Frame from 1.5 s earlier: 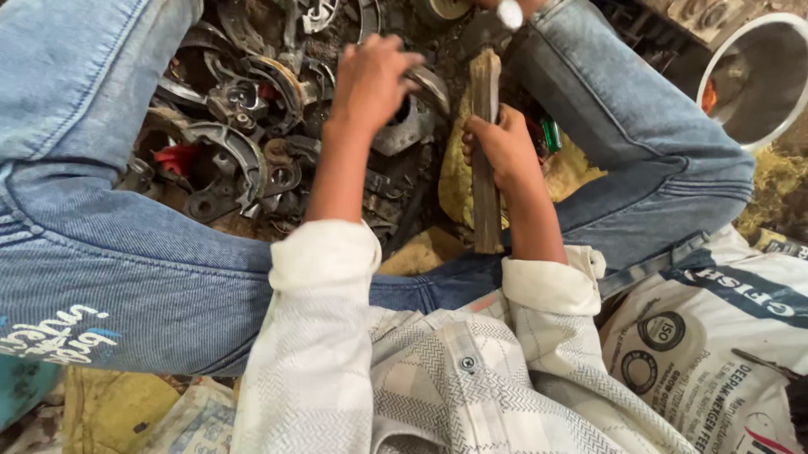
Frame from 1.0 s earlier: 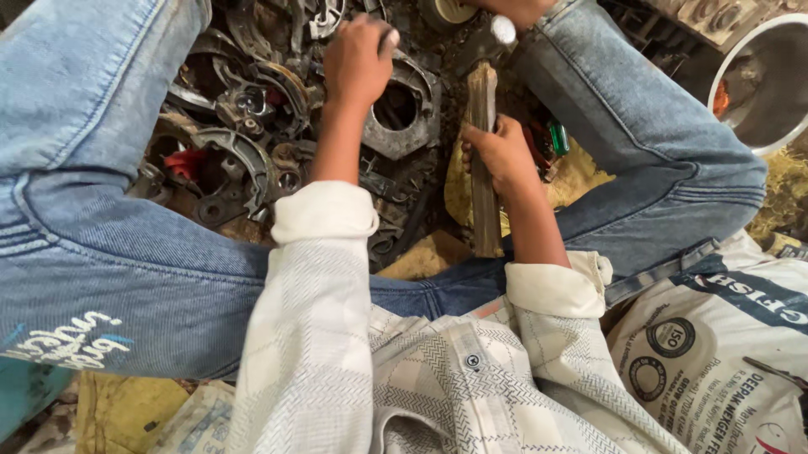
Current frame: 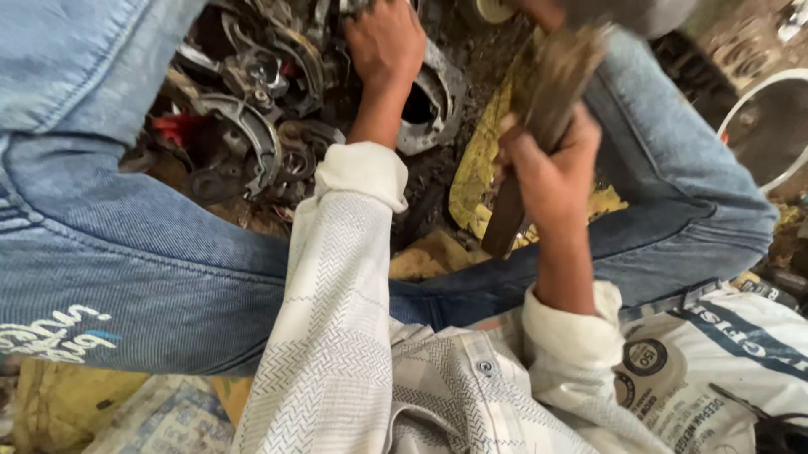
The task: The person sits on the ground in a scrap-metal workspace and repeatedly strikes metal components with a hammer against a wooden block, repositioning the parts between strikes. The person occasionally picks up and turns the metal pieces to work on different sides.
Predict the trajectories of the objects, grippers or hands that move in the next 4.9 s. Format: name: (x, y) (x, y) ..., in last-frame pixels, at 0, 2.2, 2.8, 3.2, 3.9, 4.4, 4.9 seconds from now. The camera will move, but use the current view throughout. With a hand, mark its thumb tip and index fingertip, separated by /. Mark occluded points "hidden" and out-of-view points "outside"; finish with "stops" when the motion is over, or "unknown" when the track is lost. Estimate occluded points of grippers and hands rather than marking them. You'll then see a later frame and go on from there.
wooden-handled hammer: (555, 101) (486, 142) (482, 148) (480, 150) (540, 107) (505, 117) (493, 127)
curved metal brake shoe: (432, 78) (407, 104) (427, 57) (422, 71) (433, 80) (441, 83) (441, 86)
left hand: (405, 3)/outside (414, 19)/(384, 11) (427, 90)/(413, 70) (399, 43)/(376, 50) (415, 17)/(405, 16) (414, 18)/(398, 16) (415, 16)/(405, 6)
right hand: (505, 135)/(512, 123) (468, 137)/(471, 141) (467, 128)/(462, 131) (467, 131)/(462, 133) (498, 135)/(509, 128) (483, 120)/(488, 122) (485, 111)/(483, 132)

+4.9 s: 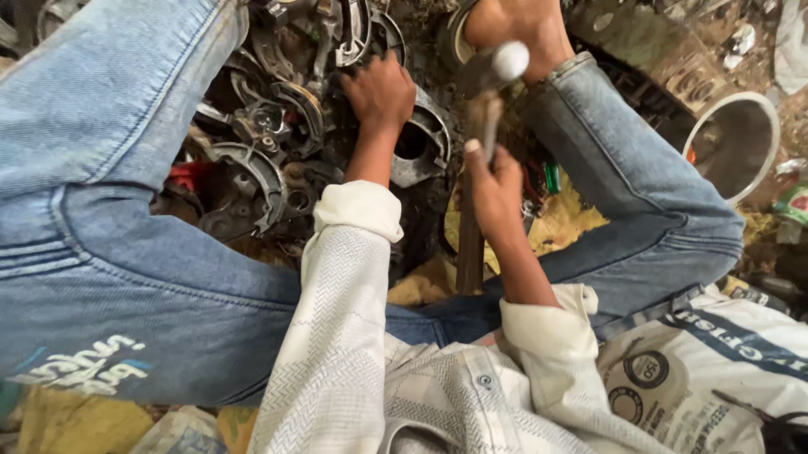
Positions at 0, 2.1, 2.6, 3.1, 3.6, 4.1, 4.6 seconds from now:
wooden-handled hammer: (480, 158) (466, 178) (466, 181) (466, 206) (485, 237) stops
curved metal brake shoe: (429, 124) (422, 140) (418, 143) (415, 145) (423, 123) (453, 108) (452, 125)
left hand: (401, 64)/(391, 56) (383, 56)/(370, 53) (376, 54)/(363, 51) (424, 86)/(404, 93) (414, 65)/(406, 77) (468, 22)/(444, 64) (502, 29)/(447, 68)
right hand: (471, 144)/(472, 162) (459, 148)/(464, 175) (456, 151)/(459, 178) (448, 180)/(480, 148) (414, 161)/(438, 129) (447, 144)/(468, 111) (458, 147)/(473, 116)

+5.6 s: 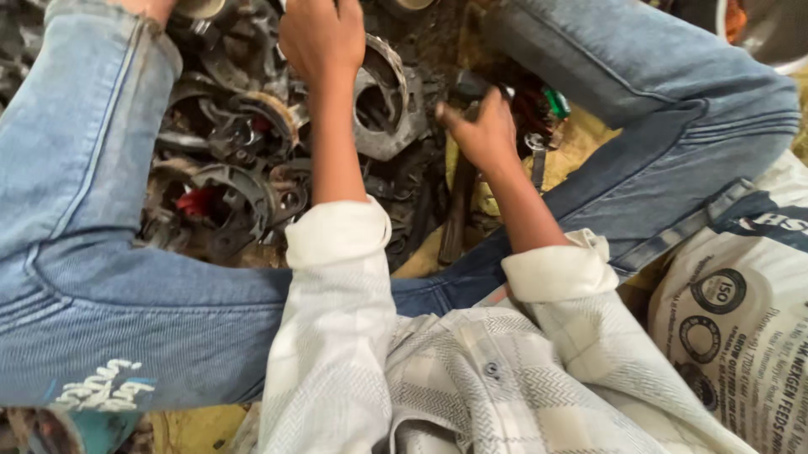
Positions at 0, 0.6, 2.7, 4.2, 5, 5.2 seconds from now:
wooden-handled hammer: (462, 170) (467, 128) (417, 86) (452, 78) (456, 105) (455, 105)
curved metal brake shoe: (391, 69) (384, 84) (404, 105) hidden hidden hidden
left hand: outside/(338, 16) (316, 16)/(332, 59) (347, 39)/(344, 60) unknown
right hand: (436, 104)/(476, 83) (471, 95)/(469, 102) (472, 110)/(480, 88) (477, 120)/(473, 92) (470, 135)/(483, 122) (464, 130)/(477, 118)

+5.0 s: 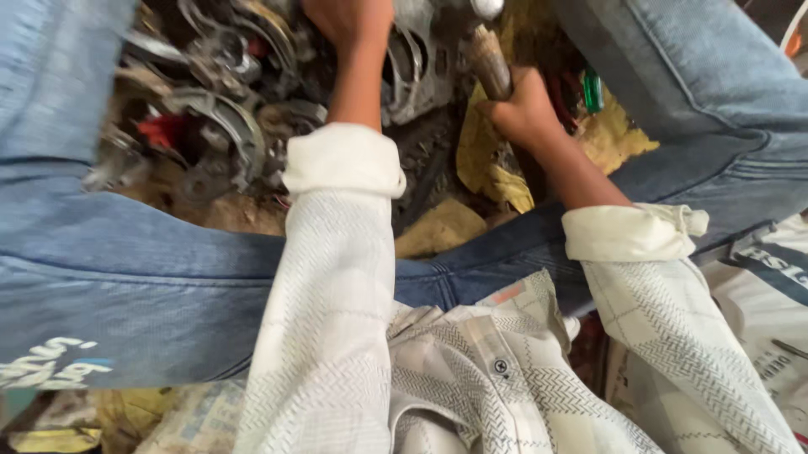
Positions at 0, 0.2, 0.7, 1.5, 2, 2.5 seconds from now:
wooden-handled hammer: (497, 78) (490, 74) (489, 68) (520, 29) (515, 40) (501, 62)
right hand: (481, 107)/(496, 95) (475, 100)/(491, 90) (473, 88)/(478, 78) (492, 79)/(498, 36) (490, 74)/(495, 42) (477, 87)/(486, 56)

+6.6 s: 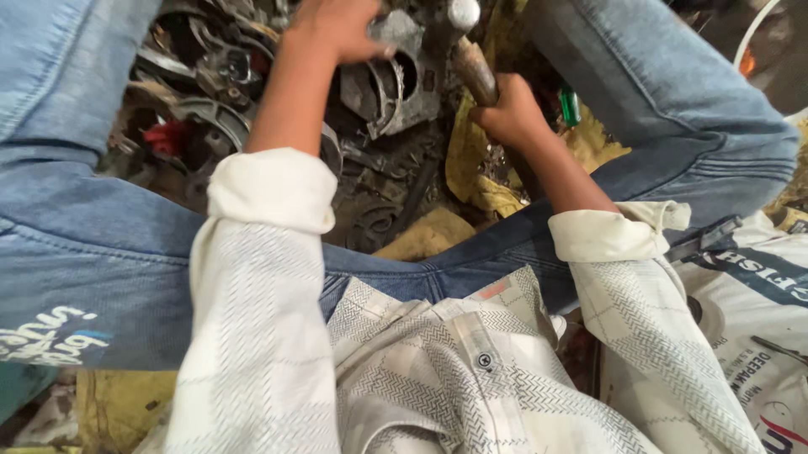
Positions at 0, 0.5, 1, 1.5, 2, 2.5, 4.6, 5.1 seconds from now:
wooden-handled hammer: (485, 88) (482, 77) (474, 78) (477, 73) (485, 73) (523, 76) (491, 81) (544, 33)
curved metal brake shoe: (383, 91) (387, 92) (379, 94) (371, 34) (402, 46) (412, 46) (411, 28) (432, 34)
left hand: (379, 56)/(370, 17) (347, 82)/(366, 30) (345, 79)/(377, 60) (353, 76)/(360, 20) (361, 67)/(365, 26) (368, 65)/(376, 16) (377, 58)/(381, 3) (402, 51)/(416, 3)
right hand: (473, 114)/(486, 107) (470, 105)/(484, 97) (464, 106)/(478, 98) (467, 100)/(478, 90) (471, 107)/(478, 83) (487, 104)/(495, 79) (510, 75)/(526, 33) (510, 56)/(522, 30)

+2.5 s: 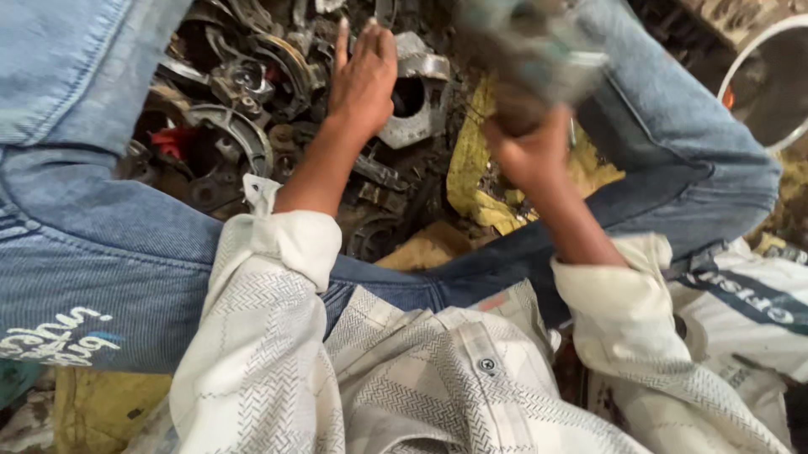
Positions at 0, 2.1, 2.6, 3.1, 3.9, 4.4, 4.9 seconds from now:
wooden-handled hammer: (524, 101) (493, 103) (546, 63) (484, 102) (545, 85) (541, 55) (621, 43)
curved metal brake shoe: (417, 66) (417, 49) (437, 56) (421, 46) (422, 48) (411, 47) (406, 48)
left hand: (373, 80)/(384, 35) (382, 74)/(389, 24) (407, 69)/(422, 25) (392, 64)/(399, 35) (398, 69)/(399, 44) (393, 69)/(389, 45) (390, 72)/(379, 39)
right hand: (488, 125)/(498, 102) (511, 99)/(528, 61) (513, 82)/(525, 58) (459, 110)/(475, 90) (511, 86)/(533, 41) (510, 79)/(519, 66) (569, 61)/(571, 46)

